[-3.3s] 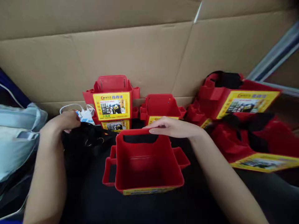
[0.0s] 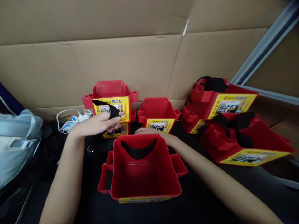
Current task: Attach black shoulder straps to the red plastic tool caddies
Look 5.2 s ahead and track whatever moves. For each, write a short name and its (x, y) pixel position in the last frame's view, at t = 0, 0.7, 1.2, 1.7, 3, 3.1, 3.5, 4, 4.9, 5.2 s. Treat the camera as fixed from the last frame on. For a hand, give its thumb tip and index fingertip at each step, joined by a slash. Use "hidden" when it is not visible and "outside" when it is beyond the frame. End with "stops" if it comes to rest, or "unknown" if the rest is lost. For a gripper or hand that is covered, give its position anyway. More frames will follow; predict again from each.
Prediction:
black shoulder strap with metal rings: (139, 151) (139, 151) (140, 151) (142, 120) (135, 116) (135, 116) (137, 116) (138, 119) (139, 121) (140, 123)
left hand: (121, 118)/(118, 128) (127, 104)/(132, 111) (133, 108)/(139, 112) (140, 115)/(138, 117) (135, 113)/(126, 113) (136, 114)/(128, 113) (141, 116)/(138, 111) (141, 117)/(140, 115) (135, 122)/(140, 118) (137, 125)/(140, 121)

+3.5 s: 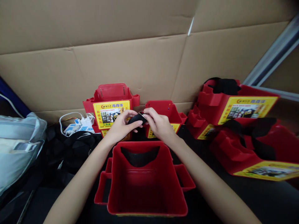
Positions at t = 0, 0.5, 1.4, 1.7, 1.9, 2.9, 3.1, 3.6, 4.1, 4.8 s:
black shoulder strap with metal rings: (138, 120) (139, 124) (140, 126) (140, 128) (141, 129) (143, 129) (140, 129) (141, 121) (147, 130) (140, 133)
left hand: (141, 121)/(139, 115) (142, 122)/(141, 119) (136, 127)/(141, 123) (138, 130)/(141, 126) (138, 130)/(141, 128) (138, 130)/(141, 127) (135, 129)/(138, 128) (134, 128)/(138, 127) (138, 129)/(141, 129) (138, 132)/(142, 132)
right hand: (145, 116)/(142, 114) (142, 123)/(138, 122) (142, 124)/(140, 121) (143, 126)/(141, 124) (143, 127)/(141, 125) (149, 130)/(144, 129) (147, 128)/(146, 128) (183, 105)/(183, 108) (151, 138)/(144, 131) (146, 133)/(145, 136)

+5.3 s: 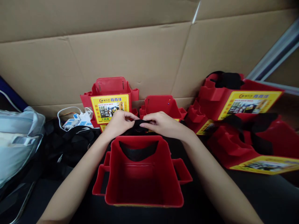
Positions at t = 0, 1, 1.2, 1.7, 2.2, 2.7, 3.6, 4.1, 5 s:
black shoulder strap with metal rings: (139, 126) (143, 121) (143, 121) (143, 124) (142, 116) (138, 116) (140, 124) (140, 122) (138, 121)
left hand: (138, 123)/(141, 122) (137, 120)/(141, 120) (138, 122)/(141, 121) (142, 129)/(141, 124) (137, 117)/(135, 116) (126, 118)/(122, 119) (133, 126)/(128, 126) (142, 126)/(139, 123) (138, 125)/(138, 127)
right hand: (142, 124)/(146, 128) (141, 121)/(141, 116) (143, 121)/(142, 116) (142, 123)/(144, 119) (142, 118)/(143, 114) (144, 119)/(143, 113) (144, 124)/(142, 121) (143, 128)/(140, 117) (140, 123)/(140, 125)

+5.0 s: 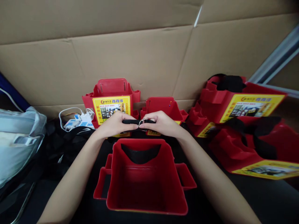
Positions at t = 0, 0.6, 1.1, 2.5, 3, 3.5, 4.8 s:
black shoulder strap with metal rings: (139, 123) (140, 124) (141, 117) (142, 186) (148, 183) (148, 192) (148, 180)
left hand: (139, 127)/(139, 129) (145, 133)/(142, 129) (129, 118)/(128, 123) (136, 168)/(142, 174) (124, 126)/(120, 136) (137, 132)/(131, 138) (118, 194)/(131, 205)
right hand: (141, 124)/(141, 127) (141, 122)/(143, 128) (157, 123)/(155, 122) (161, 183)/(161, 192) (177, 130)/(173, 130) (159, 127)/(153, 123) (161, 182)/(147, 156)

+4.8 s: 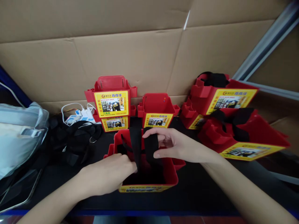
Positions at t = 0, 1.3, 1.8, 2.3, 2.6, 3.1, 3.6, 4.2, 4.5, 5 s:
red plastic tool caddy with yellow label: (145, 162) (145, 162) (145, 162) (145, 162) (145, 162) (145, 162) (140, 158) (140, 161) (137, 162) (169, 156)
black shoulder strap with metal rings: (144, 158) (141, 167) (139, 168) (138, 163) (138, 164) (137, 155) (137, 154) (138, 152) (138, 151) (164, 136)
left hand: (120, 170)/(131, 178) (123, 124)/(123, 125) (118, 120)/(118, 119) (118, 141)/(140, 141) (121, 146)/(143, 141) (108, 145)/(116, 115) (118, 144)/(130, 126) (120, 145)/(130, 123) (120, 186)/(133, 163) (113, 170)/(118, 152)
right hand: (154, 155)/(143, 139) (154, 125)/(147, 125) (155, 120)/(152, 121) (160, 139)/(137, 125) (161, 143)/(135, 124) (161, 138)/(150, 115) (151, 130)/(140, 126) (162, 142)/(141, 125) (165, 186)/(148, 157) (188, 173)/(184, 169)

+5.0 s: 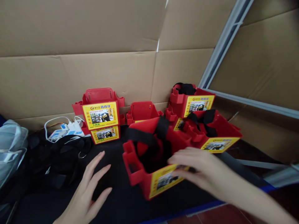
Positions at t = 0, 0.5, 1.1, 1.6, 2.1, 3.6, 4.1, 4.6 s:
red plastic tool caddy with yellow label: (156, 159) (234, 110) (230, 112) (217, 113) stops
black shoulder strap with metal rings: (149, 141) (235, 97) (234, 100) (219, 97) (219, 97) (219, 97) (219, 97) hidden
red plastic tool caddy with yellow label: (144, 113) (144, 113) (144, 113) (144, 113) (146, 121) (123, 145) (124, 146) (126, 148)
left hand: (105, 183)/(110, 162) (107, 191)/(114, 174) (107, 191)/(114, 174) (116, 187)/(123, 169) (128, 162)/(129, 147) unknown
right hand: (172, 170)/(170, 168) (249, 102)/(244, 113) (251, 122)/(240, 119) (191, 137)/(185, 133) (151, 126)/(153, 125) (146, 140)/(138, 138) unknown

